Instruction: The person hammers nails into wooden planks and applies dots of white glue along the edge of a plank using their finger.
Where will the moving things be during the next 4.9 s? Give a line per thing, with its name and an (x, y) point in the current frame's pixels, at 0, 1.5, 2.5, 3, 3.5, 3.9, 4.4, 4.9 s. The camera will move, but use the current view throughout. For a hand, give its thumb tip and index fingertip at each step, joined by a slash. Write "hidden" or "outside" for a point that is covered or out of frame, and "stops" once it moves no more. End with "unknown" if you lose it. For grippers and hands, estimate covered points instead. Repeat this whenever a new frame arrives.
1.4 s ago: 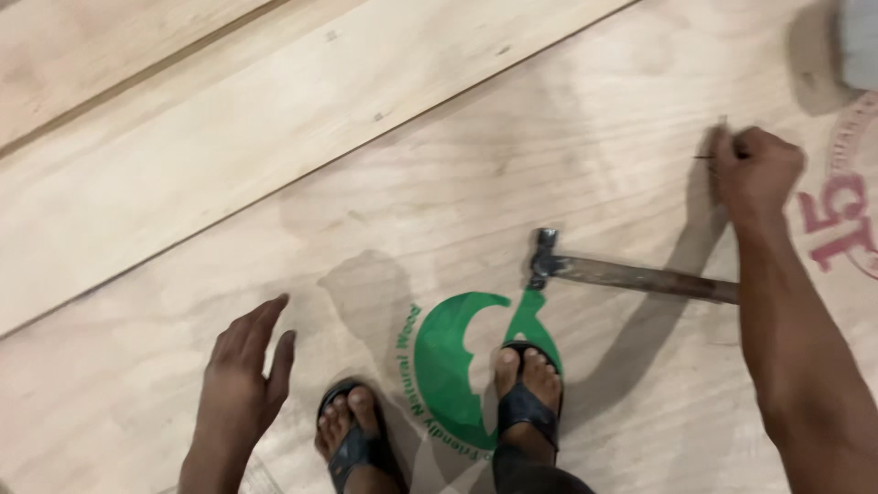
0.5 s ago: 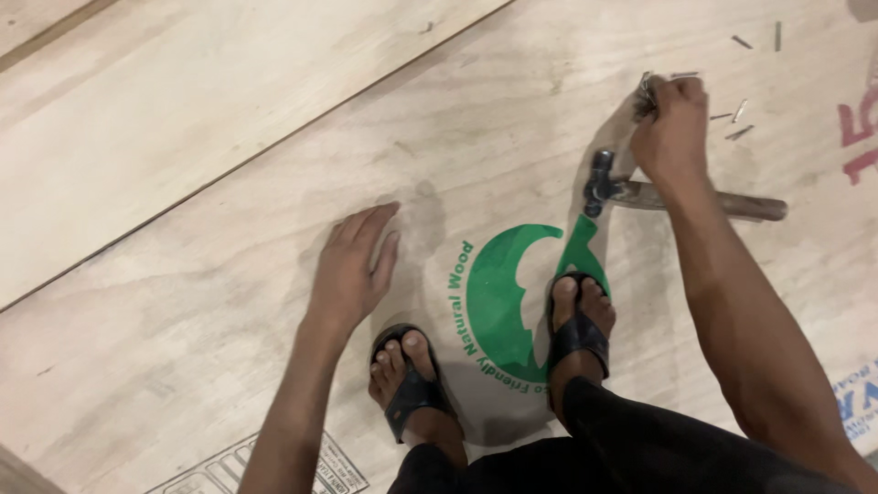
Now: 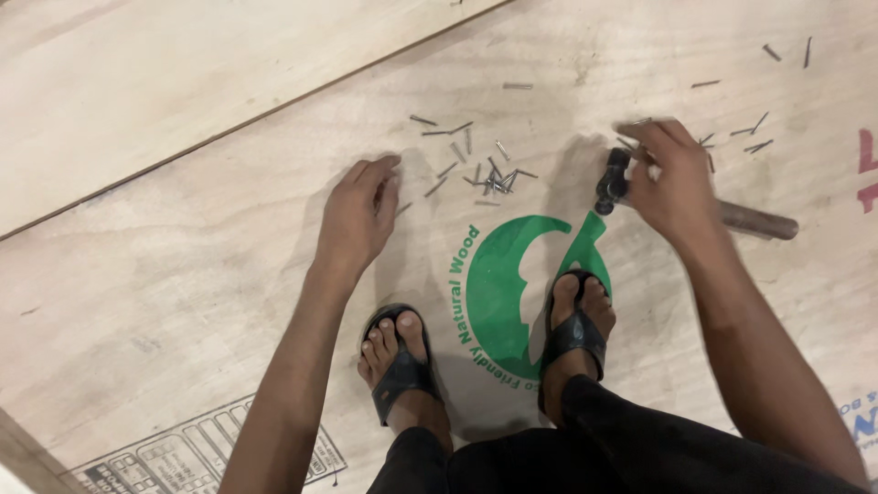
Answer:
ball-peen hammer: (693, 206) (540, 121) (408, 28) outside outside outside (534, 69) (585, 71)
left hand: (395, 181)/(398, 159) outside outside outside (189, 5)/outside outside (436, 145)/(438, 133) (460, 130)/(461, 116)
right hand: (645, 163)/(621, 129) (525, 161)/(530, 164) (411, 78)/(425, 37) (395, 62)/(418, 49) (414, 64)/(426, 44) (428, 79)/(448, 65) (519, 129)/(534, 125) (570, 132)/(578, 133)

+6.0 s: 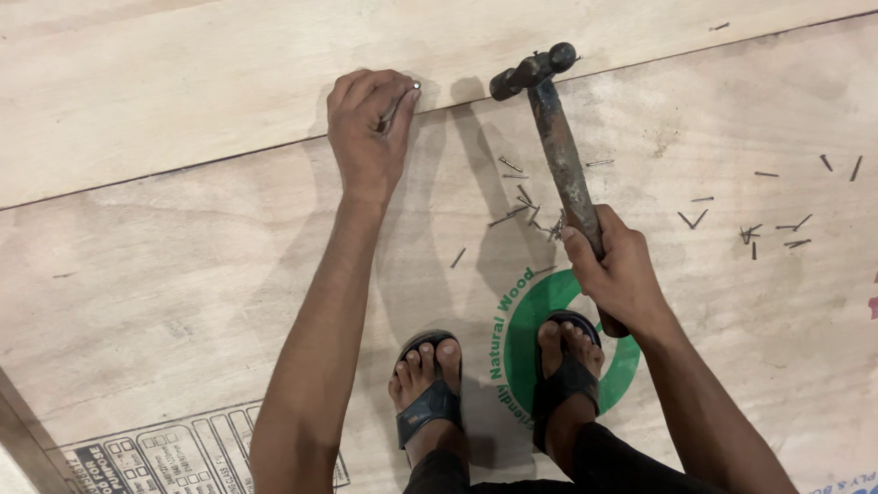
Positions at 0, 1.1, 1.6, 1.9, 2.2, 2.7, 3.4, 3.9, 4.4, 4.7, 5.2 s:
ball-peen hammer: (567, 178) (675, 111) (780, 247) (611, 121) (648, 157) (644, 164) (530, 160) (449, 131) (390, 103) (317, 42) (320, 29)
small steel nail: hidden hidden hidden hidden hidden hidden (355, 139) (201, 6) (203, 8) stops
left hand: (415, 93)/(413, 89) (385, 108)/(389, 67) (356, 116)/(355, 32) (372, 108)/(365, 45) (466, 200)/(473, 187) (525, 215)/(530, 206) (349, 146)/(352, 126) (203, 15)/(196, 8) (207, 17)/(198, 11) (214, 25)/(201, 14) (214, 22)/(202, 15)
right hand: (567, 230)/(572, 236) (598, 237)/(612, 213) (592, 241)/(578, 225) (593, 177)/(612, 177) (627, 195)/(632, 201) (621, 217)/(625, 225) (527, 215)/(534, 222) (448, 187)/(460, 197) (404, 157)/(422, 159) (360, 128)/(382, 92) (362, 115)/(384, 97)

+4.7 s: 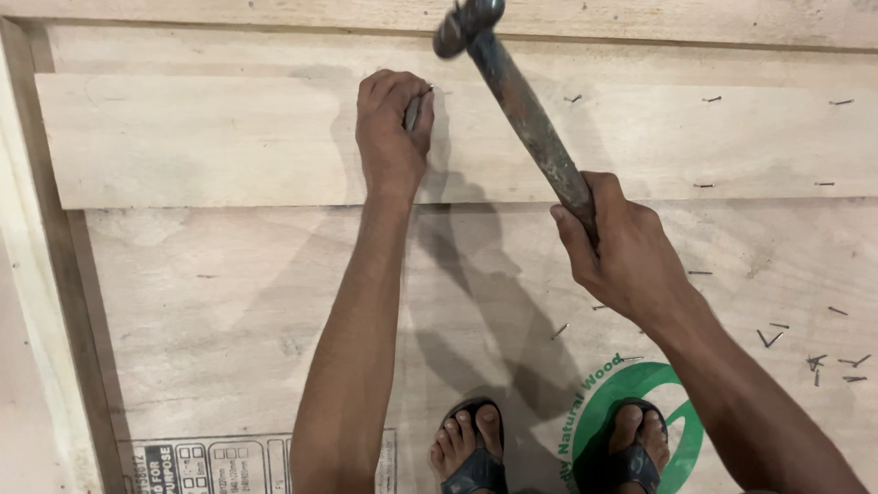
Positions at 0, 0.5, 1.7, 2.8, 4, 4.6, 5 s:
ball-peen hammer: (538, 141) (541, 132) (506, 174) (540, 187) (515, 133) (761, 149) (645, 165)
small steel nail: (429, 88) (428, 90) hidden (402, 79) (397, 87) (406, 93) (406, 93)
left hand: (429, 99)/(425, 90) (429, 97)/(424, 91) (266, 125)/(244, 97) (403, 84)/(399, 77) (401, 97)/(398, 86) (371, 113)/(374, 58) (374, 115)/(375, 64)
right hand: (557, 217)/(578, 190) (556, 206)/(576, 194) (517, 228)/(534, 225) (543, 237)/(551, 232) (528, 208)/(546, 192) (584, 216)/(577, 231) (628, 228)/(648, 224)

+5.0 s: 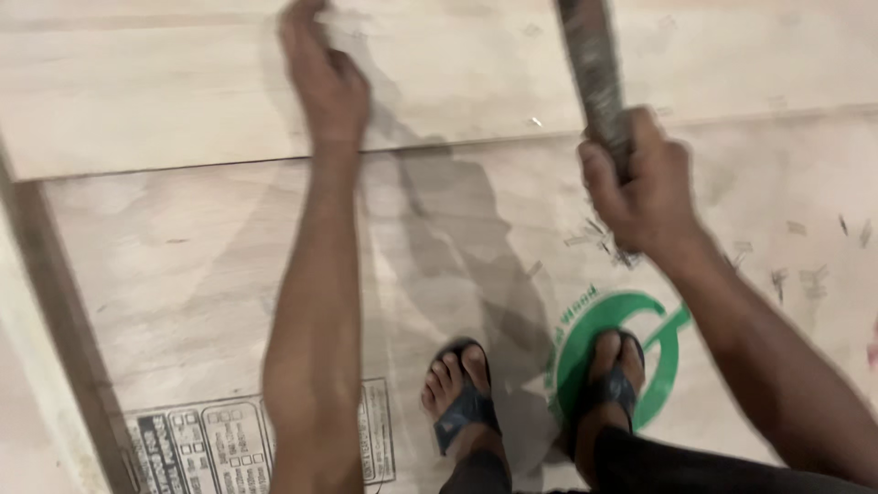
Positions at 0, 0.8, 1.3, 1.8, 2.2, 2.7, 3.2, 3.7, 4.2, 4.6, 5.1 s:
ball-peen hammer: (598, 82) (722, 177) (624, 183) (555, 190) (544, 191) (508, 186) (483, 162) (494, 161) (544, 178) (675, 156) (657, 160)
small steel nail: hidden hidden (436, 202) (379, 128) (369, 124) (374, 126) (376, 121) (369, 122) (362, 124) stops
left hand: (334, 61)/(328, 1) (586, 248)/(590, 233) (452, 202)/(459, 185) (374, 133)/(369, 128) (368, 133)/(366, 127) (376, 135)/(370, 131) (372, 139)/(365, 128) (341, 166)/(307, 104) (351, 154)/(316, 92) (562, 241)/(570, 229) (526, 274)/(541, 267)
right hand: (587, 148)/(605, 142) (694, 219)/(694, 229) (609, 233)/(611, 241) (549, 237)/(557, 248) (539, 236)/(546, 246) (528, 242)/(537, 221) (506, 216)/(520, 197) (517, 229)/(534, 216) (554, 242)/(573, 225) (668, 195)/(690, 179) (665, 214)/(677, 200)

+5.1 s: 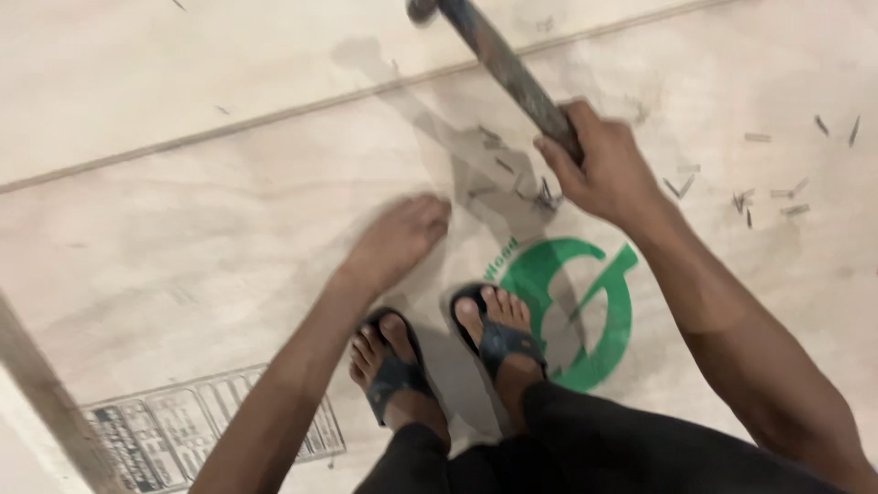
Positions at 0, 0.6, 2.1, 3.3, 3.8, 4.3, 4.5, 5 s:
ball-peen hammer: (519, 82) (201, 26) outside outside outside outside (189, 195) (284, 234)
left hand: (429, 235)/(444, 225) outside outside outside outside outside outside (385, 149)/(394, 128)
right hand: (540, 142)/(555, 123) (249, 79)/(271, 55) outside/(19, 74) outside/(3, 93) outside (55, 167)/(44, 137) (231, 236)/(224, 194) (471, 187)/(475, 170)

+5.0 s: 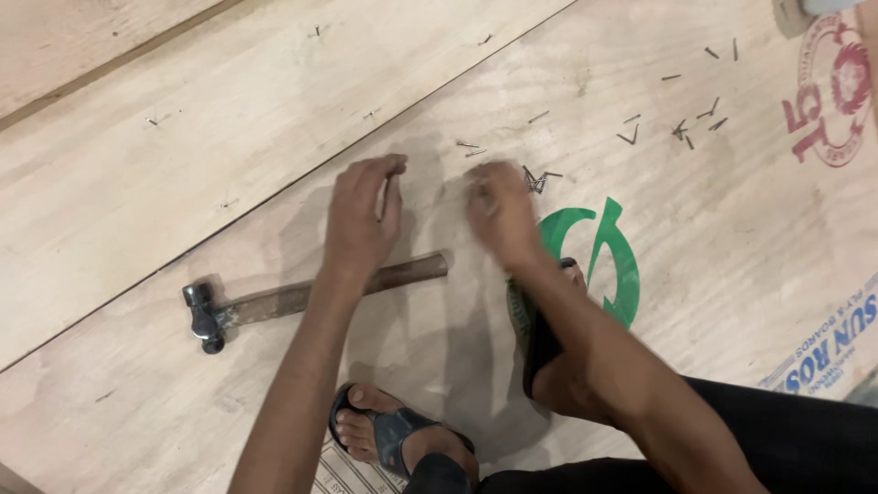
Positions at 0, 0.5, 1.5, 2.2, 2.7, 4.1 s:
ball-peen hammer: (305, 295) (305, 295) (305, 295) (312, 296) outside outside
small steel nail: hidden hidden (203, 318) outside outside outside
left hand: (395, 181)/(401, 159) (383, 214)/(384, 196) (210, 328)/(191, 327) outside outside outside
right hand: (471, 192)/(470, 175) (472, 160)/(473, 152) (209, 312)/(204, 308) (322, 317)/(322, 295) (74, 406)/(7, 373) (6, 399)/outside

